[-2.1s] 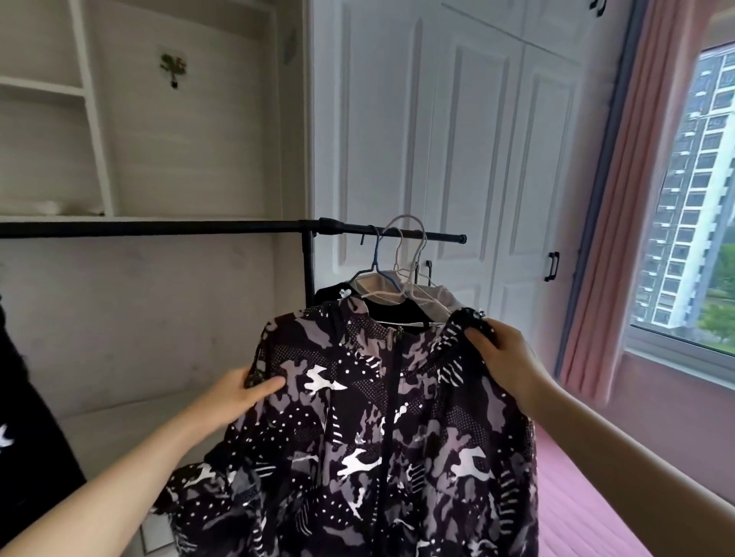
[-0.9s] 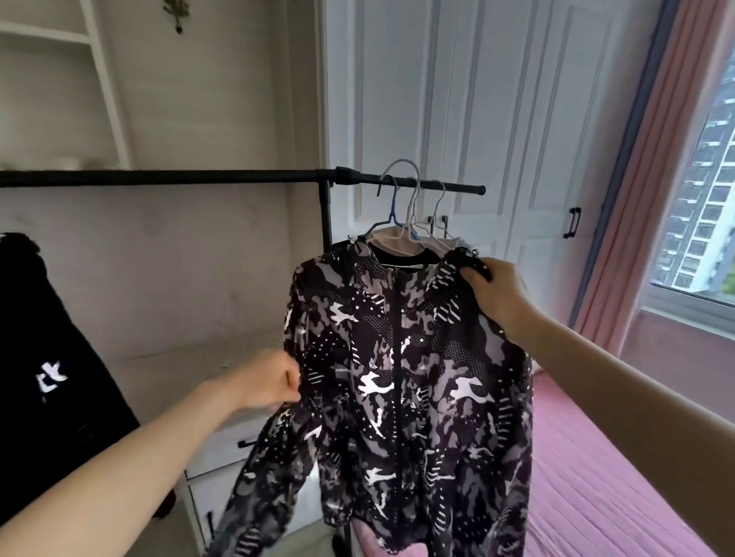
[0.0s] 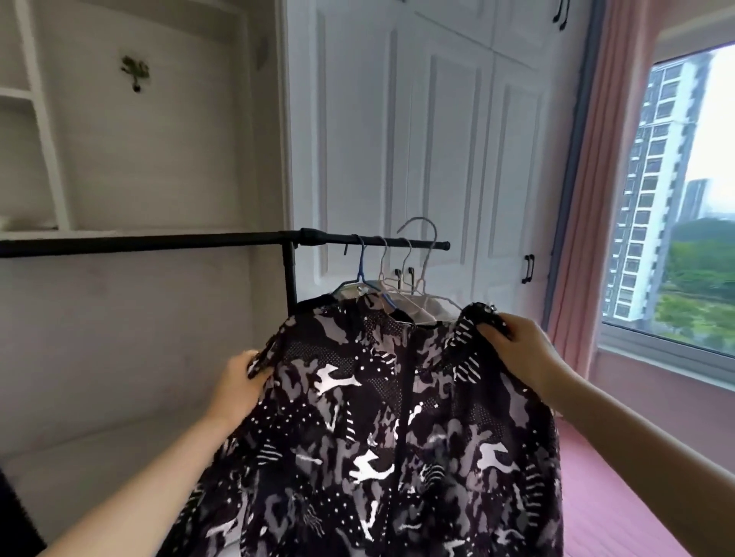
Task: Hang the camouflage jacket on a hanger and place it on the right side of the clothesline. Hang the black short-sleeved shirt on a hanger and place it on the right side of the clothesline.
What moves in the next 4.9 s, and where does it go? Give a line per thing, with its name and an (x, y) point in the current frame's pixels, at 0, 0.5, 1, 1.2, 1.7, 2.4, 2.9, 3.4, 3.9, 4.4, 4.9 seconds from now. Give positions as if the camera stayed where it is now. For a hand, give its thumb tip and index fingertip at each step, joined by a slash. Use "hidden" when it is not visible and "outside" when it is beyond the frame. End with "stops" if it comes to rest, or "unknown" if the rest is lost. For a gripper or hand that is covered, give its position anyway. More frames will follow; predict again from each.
camouflage jacket with hanger: (396, 442) (432, 410) (394, 382) (375, 386) (371, 418) (356, 375) stops
black lettered T-shirt with white hanger: (14, 528) (14, 528) (14, 528) (14, 528) (14, 528) (14, 528) (14, 528) outside outside outside (92, 482)
left hand: (275, 365)/(278, 364) (341, 345)/(333, 308) (333, 289)/(326, 265) (328, 284)/(325, 261) (342, 301)/(329, 280) (252, 384)/(256, 365) outside outside outside outside (22, 329)/(32, 293)
right hand: (483, 322)/(478, 326) (473, 294)/(474, 306) (403, 270)/(405, 283) (381, 282)/(382, 293) (372, 310)/(379, 310) (333, 373)/(344, 392) (92, 428)/(77, 443) outside outside outside (101, 347)/(81, 348)

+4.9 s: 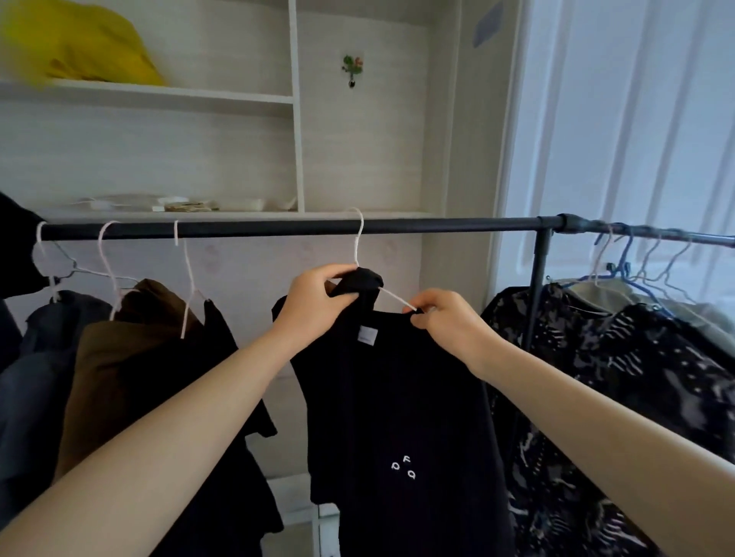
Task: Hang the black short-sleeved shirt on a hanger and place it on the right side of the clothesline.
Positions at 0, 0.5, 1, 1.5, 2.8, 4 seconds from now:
black lettered T-shirt with white hanger: (396, 431) (459, 443) (482, 508) (499, 518) (660, 503) (551, 385)
left hand: (354, 294)/(358, 265) (393, 252)/(411, 243) (385, 281)/(394, 279) (377, 314)/(396, 312) (532, 357)/(534, 372) (498, 287)/(492, 268)
right hand: (414, 318)/(403, 316) (465, 327)/(470, 341) (499, 370)/(475, 373) (544, 389)/(530, 397) (725, 387)/(719, 404) (577, 291)/(571, 304)

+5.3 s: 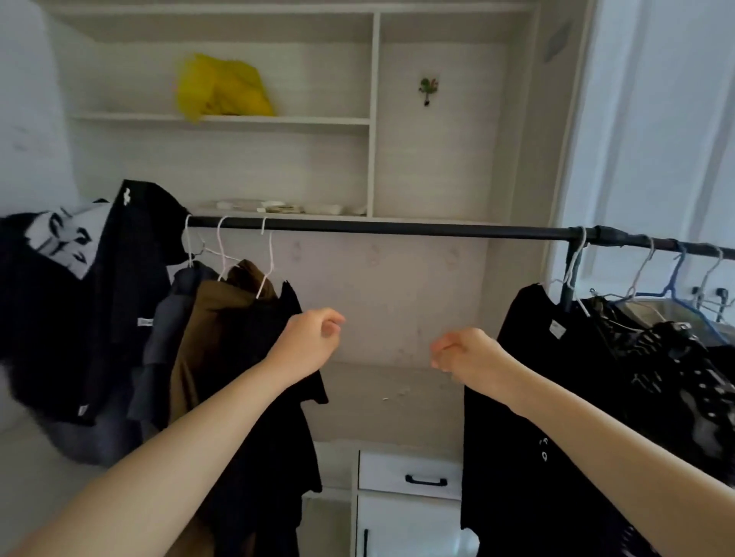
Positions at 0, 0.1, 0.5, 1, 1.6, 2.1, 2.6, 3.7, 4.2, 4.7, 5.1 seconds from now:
plain black T-shirt with pink hanger: (264, 431) (264, 431) (264, 431) (259, 389) (287, 401) (299, 427) (396, 467) (562, 421) (551, 422) (546, 438) (520, 387)
left hand: (334, 328)/(345, 319) (303, 321)/(313, 306) (252, 295)/(250, 278) (268, 287)/(275, 278) (301, 309)/(304, 304) (309, 333)/(323, 327) (366, 333)/(384, 332) (526, 269)/(530, 273) (533, 290)/(537, 289) (500, 301)/(512, 291) (418, 332)/(427, 325)
right hand: (441, 358)/(430, 366) (414, 359)/(399, 365) (285, 336)/(275, 334) (250, 315)/(250, 313) (292, 322)/(287, 322) (373, 322)/(380, 306) (465, 353)/(465, 371) (609, 287)/(605, 311) (583, 313)/(586, 333) (591, 298)/(576, 300) (500, 341)/(500, 340)

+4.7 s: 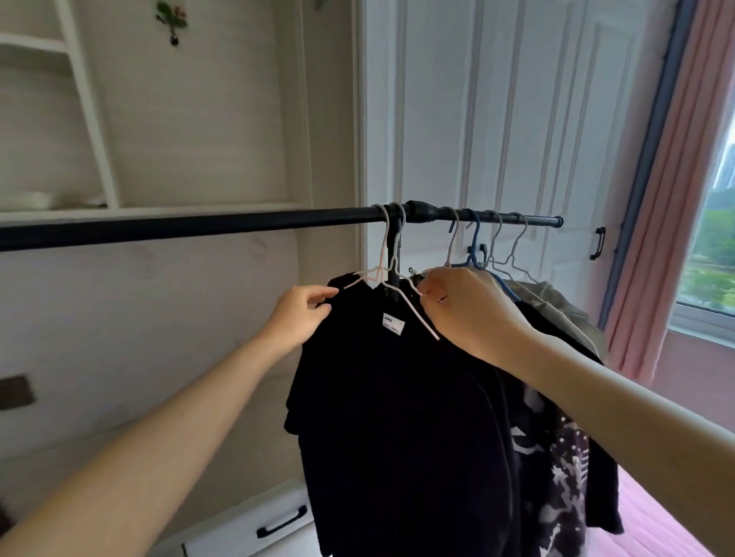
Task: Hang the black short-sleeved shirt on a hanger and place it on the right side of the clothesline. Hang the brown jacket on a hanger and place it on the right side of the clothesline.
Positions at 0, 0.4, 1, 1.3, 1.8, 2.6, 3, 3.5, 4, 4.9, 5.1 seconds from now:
plain black T-shirt with pink hanger: (396, 431) (361, 385) stops
brown jacket with pink hanger: outside outside outside outside outside outside outside outside (319, 546) (305, 485) (329, 463)
left hand: (327, 307)/(338, 290) (219, 397)/(232, 378) outside outside outside outside outside outside/(65, 449) (59, 503)/(111, 486) (117, 362)/(133, 388) (175, 344)/(178, 370)
right hand: (430, 293)/(414, 297) (345, 389)/(343, 381) outside outside outside outside (199, 405)/(195, 423) (338, 417)/(349, 444) (344, 359)/(343, 392) (377, 364)/(382, 392) (393, 335)/(385, 359)

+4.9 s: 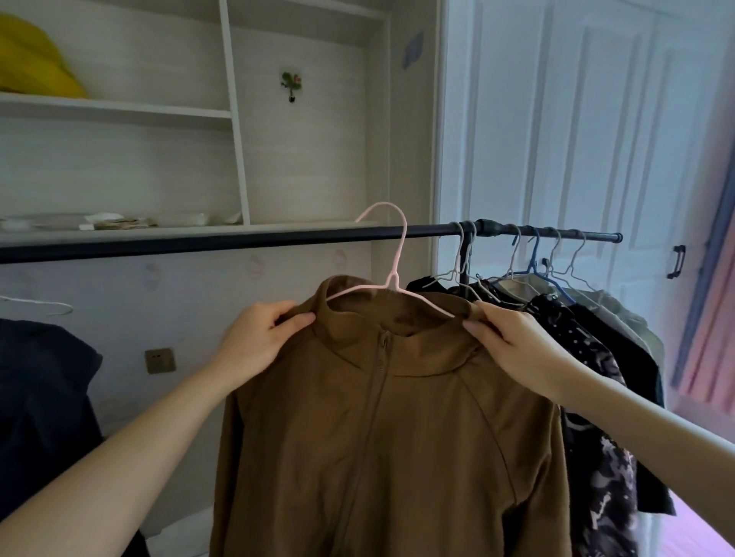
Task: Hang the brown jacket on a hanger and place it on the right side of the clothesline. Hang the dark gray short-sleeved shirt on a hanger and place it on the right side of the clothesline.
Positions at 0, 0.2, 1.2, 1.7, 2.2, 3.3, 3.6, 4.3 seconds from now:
brown jacket with pink hanger: (390, 436) (407, 427) (454, 396) (439, 413) (418, 385) stops
dark gray hooded T-shirt with hanger: (46, 408) (46, 408) (46, 408) (46, 408) (46, 408) outside (18, 473) (185, 465)
left hand: (314, 309)/(315, 328) (333, 306)/(333, 323) (391, 289)/(398, 300) (370, 319)/(372, 309) (121, 361)/(139, 352) outside (33, 309)/(43, 311) (119, 306)/(104, 338)
right hand: (464, 320)/(467, 337) (474, 305)/(467, 323) (477, 296)/(469, 306) (433, 311)/(431, 290) (275, 384)/(265, 379) outside (69, 347)/(62, 349) (268, 290)/(270, 312)

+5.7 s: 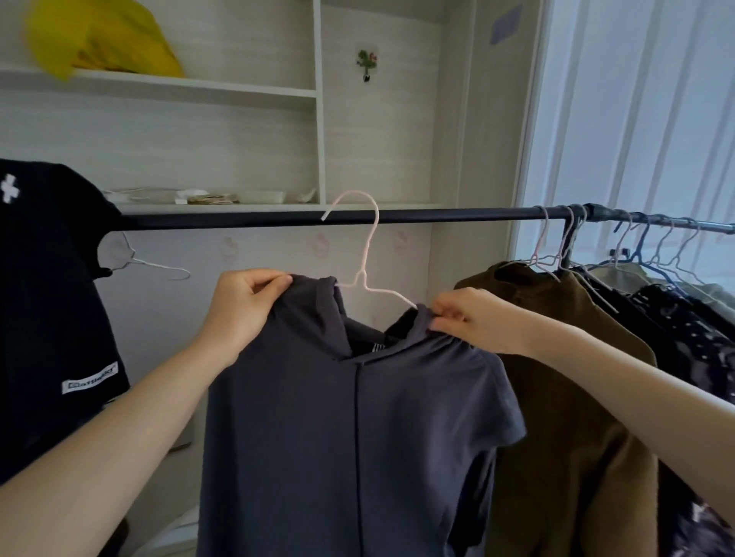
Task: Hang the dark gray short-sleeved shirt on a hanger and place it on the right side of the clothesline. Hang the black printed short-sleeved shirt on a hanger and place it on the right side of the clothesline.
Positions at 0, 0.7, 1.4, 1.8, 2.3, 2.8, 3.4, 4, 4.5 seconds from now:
dark gray hooded T-shirt with hanger: (350, 425) (468, 419) (555, 375) (543, 360) (538, 386) (540, 414) (540, 414) hidden hidden
black T-shirt with white face print: (52, 310) (52, 310) (52, 310) (52, 310) (52, 310) (52, 310) (52, 310) outside outside
left hand: (287, 276)/(297, 278) (365, 302)/(362, 296) (459, 275)/(453, 258) (472, 294)/(470, 265) (468, 310)/(472, 286) (365, 338)/(373, 328) (36, 264)/(57, 248) outside/(3, 158) outside/(30, 177)
right hand: (427, 322)/(428, 327) (530, 299)/(527, 314) (601, 265)/(595, 276) (575, 276)/(572, 285) (576, 288)/(573, 282) (459, 317)/(450, 324) (195, 286)/(179, 296) (79, 182)/(78, 218) (71, 161)/(68, 159)

